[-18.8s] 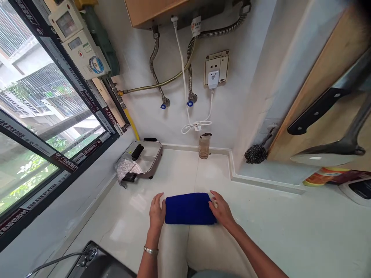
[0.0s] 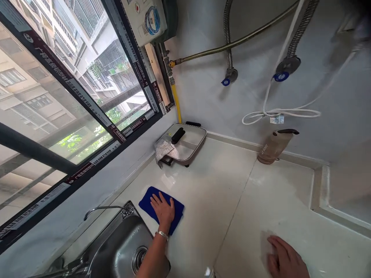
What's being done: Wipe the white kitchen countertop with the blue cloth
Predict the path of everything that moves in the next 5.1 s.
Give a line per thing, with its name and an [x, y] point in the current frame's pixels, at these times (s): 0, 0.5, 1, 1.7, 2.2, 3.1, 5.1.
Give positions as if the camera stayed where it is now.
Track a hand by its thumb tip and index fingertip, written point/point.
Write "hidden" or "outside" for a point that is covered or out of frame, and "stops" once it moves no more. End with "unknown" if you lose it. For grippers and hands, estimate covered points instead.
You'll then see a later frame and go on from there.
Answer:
blue cloth: [162, 209] [163, 176] [172, 184] [186, 238] [175, 276] [200, 194] [220, 153]
left hand: [170, 199]/[159, 193] [169, 170]/[162, 166] [179, 180]/[174, 172] [195, 238]/[192, 219] outside/[188, 271] [208, 193]/[206, 180] [232, 154]/[225, 144]

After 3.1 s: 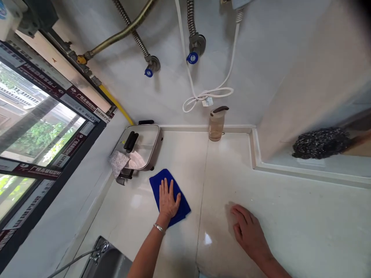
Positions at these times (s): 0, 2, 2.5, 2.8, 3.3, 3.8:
blue cloth: [170, 198] [179, 146] [203, 164] [209, 198] [188, 246] hidden
left hand: [177, 193]/[172, 180] [189, 144]/[181, 136] [213, 169]/[212, 153] [221, 207]/[224, 188] [198, 272]/[203, 249] unknown

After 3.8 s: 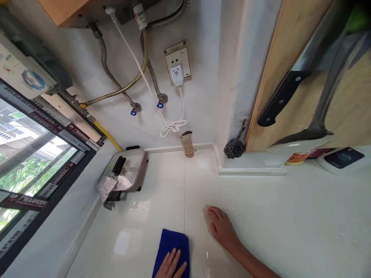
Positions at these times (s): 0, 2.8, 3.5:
blue cloth: hidden [222, 219] [239, 244]

